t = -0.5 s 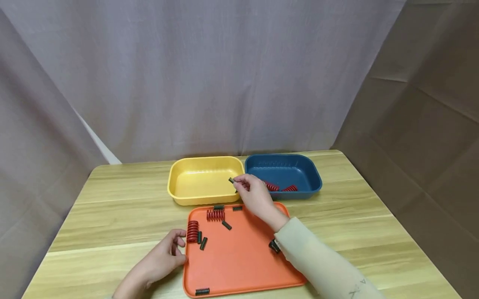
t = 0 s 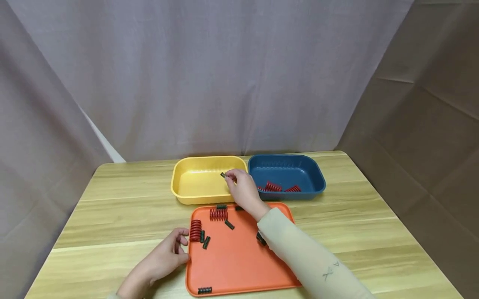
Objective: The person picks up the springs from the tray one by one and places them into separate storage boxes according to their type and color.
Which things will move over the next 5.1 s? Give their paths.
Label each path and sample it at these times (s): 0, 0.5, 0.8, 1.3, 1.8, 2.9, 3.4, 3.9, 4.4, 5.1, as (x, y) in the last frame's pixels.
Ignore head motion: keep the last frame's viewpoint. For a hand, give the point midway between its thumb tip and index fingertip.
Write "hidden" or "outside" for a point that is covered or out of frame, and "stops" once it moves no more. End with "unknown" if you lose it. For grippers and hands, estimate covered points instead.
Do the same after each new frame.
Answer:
small dark green spring: (224, 175) (221, 175) (221, 193) hidden hidden hidden hidden hidden hidden hidden
small dark green spring: (239, 208) (239, 208) (239, 208) (239, 208) (239, 208) (240, 210) (240, 211) (238, 216) (239, 216) (237, 197)
right hand: (233, 176) (231, 175) (231, 175) (233, 183) (249, 201) (249, 211) (250, 211) (246, 218) (248, 215) (244, 200)

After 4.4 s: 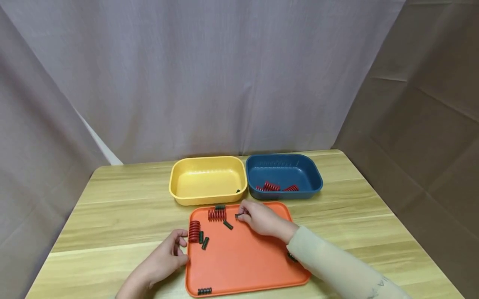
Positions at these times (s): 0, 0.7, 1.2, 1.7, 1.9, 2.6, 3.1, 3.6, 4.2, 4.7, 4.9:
small dark green spring: (238, 216) (235, 197) (229, 179) (225, 177) (226, 177) (217, 183) stops
right hand: (247, 215) (242, 200) (236, 181) (233, 179) (234, 179) (230, 184) (225, 206) (227, 213) (224, 218) (225, 215) (230, 211)

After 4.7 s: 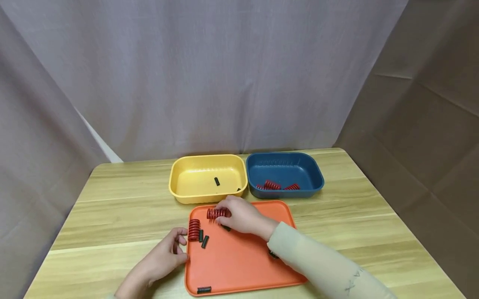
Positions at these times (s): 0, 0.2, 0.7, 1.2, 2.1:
large red spring: (216, 213) (223, 209) (252, 187) (281, 170) (285, 179)
right hand: (225, 214) (230, 210) (258, 189) (287, 172) (292, 175)

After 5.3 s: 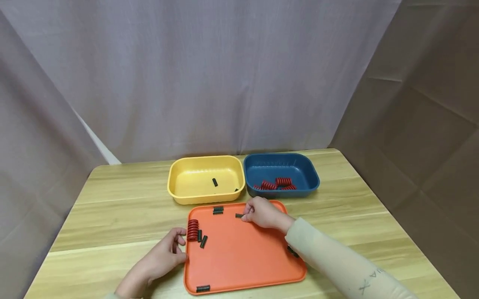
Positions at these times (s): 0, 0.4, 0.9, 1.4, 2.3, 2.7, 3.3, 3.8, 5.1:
small dark green spring: (239, 216) (241, 216) (241, 216) (232, 197) (222, 178) (227, 188) stops
right hand: (252, 217) (252, 217) (251, 217) (242, 199) (233, 179) (232, 172) (228, 188) (229, 211) (230, 217)

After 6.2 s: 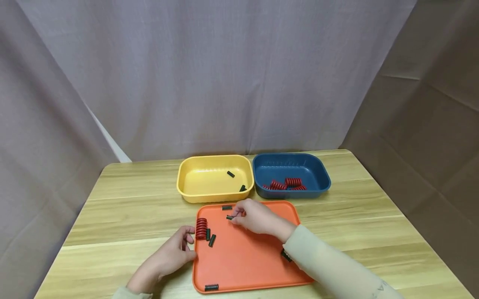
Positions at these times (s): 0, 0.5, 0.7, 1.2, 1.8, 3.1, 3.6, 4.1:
small dark green spring: (231, 218) (230, 185) (227, 181) (225, 175) (235, 191) stops
small dark green spring: (227, 208) (227, 208) (227, 208) (227, 208) (227, 208) (227, 208) (227, 208) (224, 217)
right hand: (242, 218) (239, 187) (237, 183) (235, 177) (235, 175) (233, 210) (233, 211) (232, 217)

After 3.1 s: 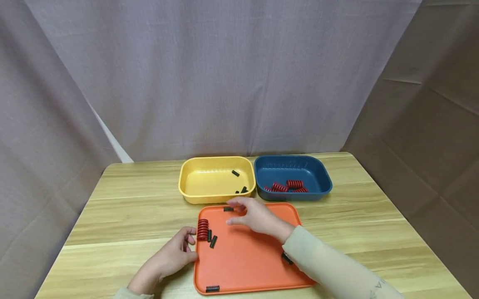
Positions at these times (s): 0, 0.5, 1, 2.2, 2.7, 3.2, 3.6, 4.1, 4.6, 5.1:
small dark green spring: (228, 208) (228, 208) (226, 218) (225, 206) (233, 175) (230, 176) (228, 188) stops
right hand: (235, 211) (234, 212) (233, 218) (234, 207) (242, 178) (239, 178) (235, 176) (240, 191) (227, 232) (222, 242)

